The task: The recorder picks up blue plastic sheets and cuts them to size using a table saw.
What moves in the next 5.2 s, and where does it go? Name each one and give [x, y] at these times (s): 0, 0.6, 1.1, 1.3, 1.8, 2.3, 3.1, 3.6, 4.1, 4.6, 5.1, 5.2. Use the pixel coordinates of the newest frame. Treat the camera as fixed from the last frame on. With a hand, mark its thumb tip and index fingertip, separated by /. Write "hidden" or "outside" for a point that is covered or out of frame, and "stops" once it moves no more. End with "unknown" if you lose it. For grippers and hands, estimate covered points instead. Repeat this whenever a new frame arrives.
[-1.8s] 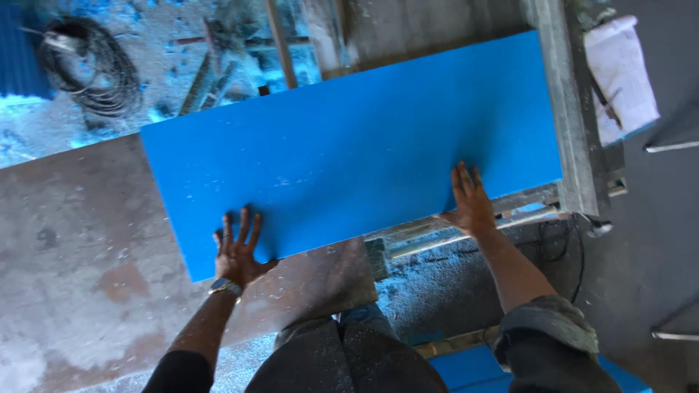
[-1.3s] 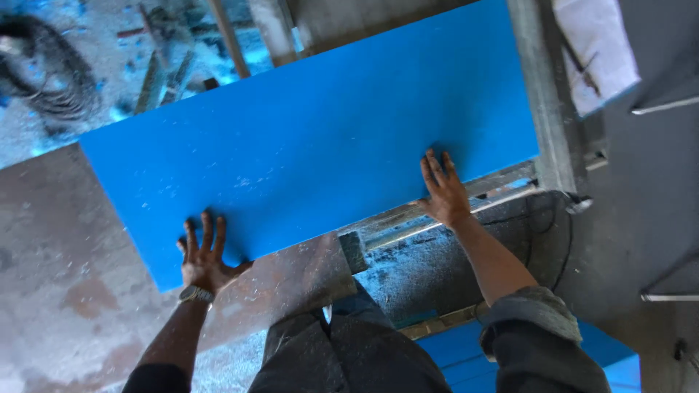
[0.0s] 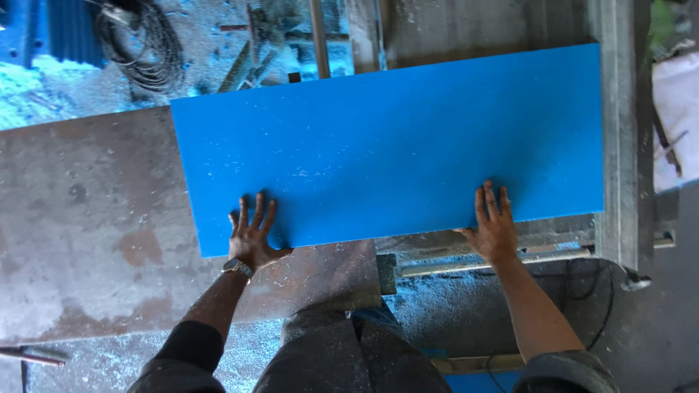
rusty metal sliding table: [115, 229] [123, 226] [126, 225] [128, 224] [130, 222] [134, 223] [179, 229] [170, 225] [147, 228] [173, 230] [184, 233] [183, 234]

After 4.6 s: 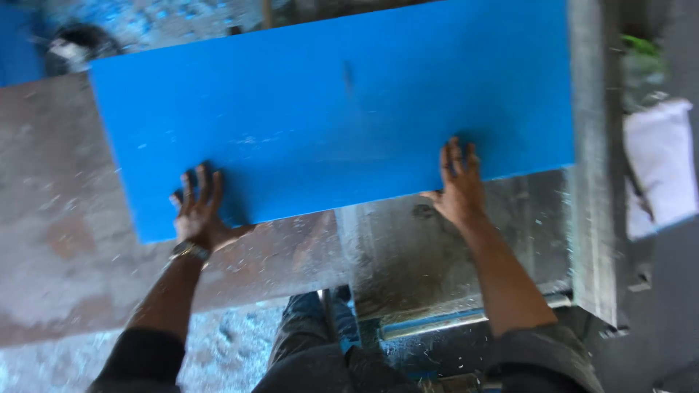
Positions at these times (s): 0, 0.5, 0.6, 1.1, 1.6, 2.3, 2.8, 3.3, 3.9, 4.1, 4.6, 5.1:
blue plastic sheet: [344, 109] [342, 112] [342, 113] [341, 115] [350, 122] [348, 133] [361, 125] [374, 130] [243, 131] [240, 129] [240, 137] [240, 129]
blue plastic sheet: hidden hidden hidden hidden hidden hidden hidden hidden [498, 58] outside outside outside
rusty metal sliding table: [87, 207] [94, 210] [92, 210] [94, 207] [78, 209] [71, 215] [118, 227] [91, 216] [124, 239] [113, 234] [132, 226] [114, 224]
left hand: [253, 233]/[218, 173] [252, 232]/[216, 171] [252, 232]/[217, 173] [253, 232]/[216, 172] [254, 233]/[217, 172] [250, 232]/[211, 171] [264, 224]/[229, 162] [268, 221]/[231, 161] [261, 233]/[223, 174] [259, 229]/[218, 171] [263, 227]/[223, 170] [262, 219]/[227, 166]
right hand: [422, 196]/[446, 146] [422, 192]/[446, 145] [422, 193]/[447, 145] [420, 194]/[447, 145] [422, 194]/[448, 146] [421, 191]/[446, 142] [436, 185]/[462, 136] [436, 181]/[464, 133] [473, 142]/[485, 84] [472, 77]/[475, 25] [500, 292]/[512, 278] [385, 348]/[394, 343]

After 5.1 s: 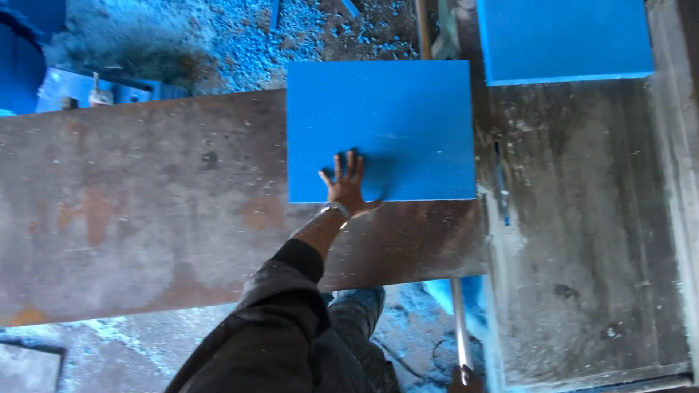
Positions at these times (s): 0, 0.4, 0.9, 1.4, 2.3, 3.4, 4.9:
blue plastic sheet: [380, 131] [378, 131] [374, 133] [300, 201] outside [603, 330] [582, 266]
left hand: [380, 205]/[359, 159] [302, 103]/[296, 103] [287, 80]/[280, 80] [213, 174]/[217, 182] [424, 342]/[403, 310] [512, 337]/[498, 318] [329, 281]/[327, 281]
right hand: [443, 359]/[451, 356] [345, 304]/[347, 304] [338, 237]/[329, 242] [335, 284]/[315, 307] outside [527, 381]/[513, 363] [465, 331]/[461, 339]

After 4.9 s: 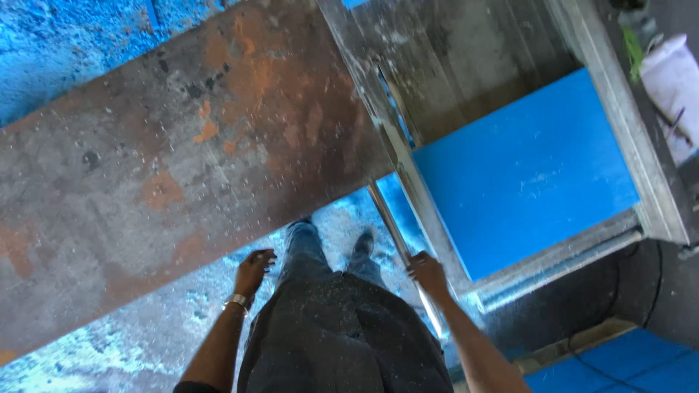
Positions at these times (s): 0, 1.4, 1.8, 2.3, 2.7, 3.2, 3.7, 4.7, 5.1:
blue plastic sheet: [354, 3] outside outside [184, 2] [35, 64] outside outside hidden hidden
left hand: [270, 252]/[273, 252] outside outside [118, 101]/[130, 109] [78, 90]/[69, 82] [124, 92]/[92, 62] [146, 183]/[127, 170] [452, 292]/[444, 266] [490, 268]/[452, 246]
right hand: [408, 254]/[409, 262] [257, 123]/[260, 111] [235, 123]/[253, 95] [211, 102]/[236, 70] [151, 182]/[158, 183] [224, 152]/[236, 149] [252, 229]/[265, 224] outside/[480, 391] [558, 370]/[551, 366]

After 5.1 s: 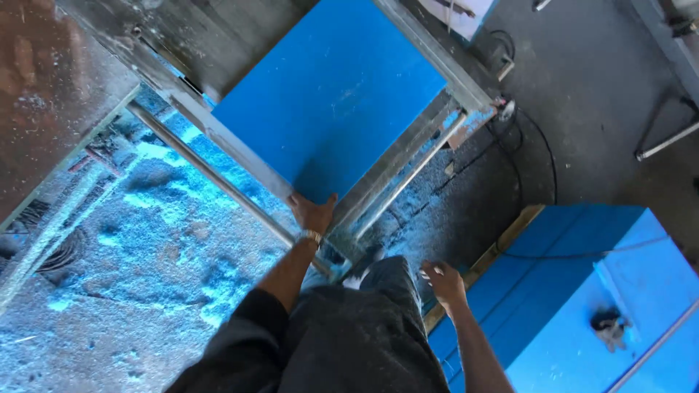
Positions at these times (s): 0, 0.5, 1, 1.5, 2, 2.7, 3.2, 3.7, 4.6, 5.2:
blue plastic sheet: [330, 96] [325, 97] [332, 97] [331, 98] [327, 103] [329, 91] [325, 87] [319, 82] [310, 72] [300, 62]
left hand: [333, 197]/[292, 190] [335, 198]/[289, 192] [368, 166]/[332, 131] [381, 153]/[345, 109] [385, 151]/[348, 109] [385, 147]/[346, 101] [381, 142]/[341, 95] [375, 138]/[336, 91] [365, 129]/[324, 80] [356, 120]/[314, 70]
right hand: [425, 264]/[425, 264] [371, 170]/[350, 136] [379, 155]/[346, 120] [388, 144]/[361, 102] [388, 144]/[360, 101] [386, 139]/[358, 95] [381, 134]/[354, 91] [375, 129]/[349, 86] [366, 121]/[338, 76] [357, 112]/[328, 66]

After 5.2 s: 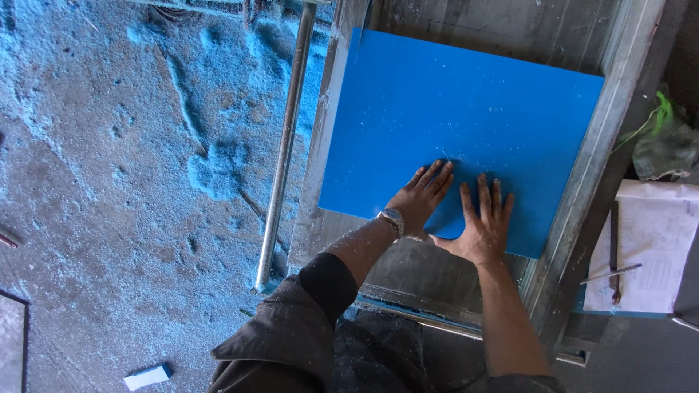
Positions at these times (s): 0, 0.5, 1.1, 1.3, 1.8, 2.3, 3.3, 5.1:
blue plastic sheet: [457, 143] [466, 121] [477, 91] [481, 83] [488, 59] [499, 29] outside outside
left hand: [423, 243]/[450, 174] [427, 225]/[455, 156] [432, 207]/[463, 134] [433, 197]/[465, 126] [437, 180]/[469, 107] [441, 159]/[476, 82] [460, 120]/[495, 32] [323, 278]/[320, 260]
right hand: [434, 237]/[464, 186] [439, 220]/[469, 169] [446, 199]/[476, 145] [447, 192]/[479, 137] [451, 176]/[485, 116] [456, 156]/[493, 92] [472, 116]/[508, 43] [490, 124]/[513, 103]

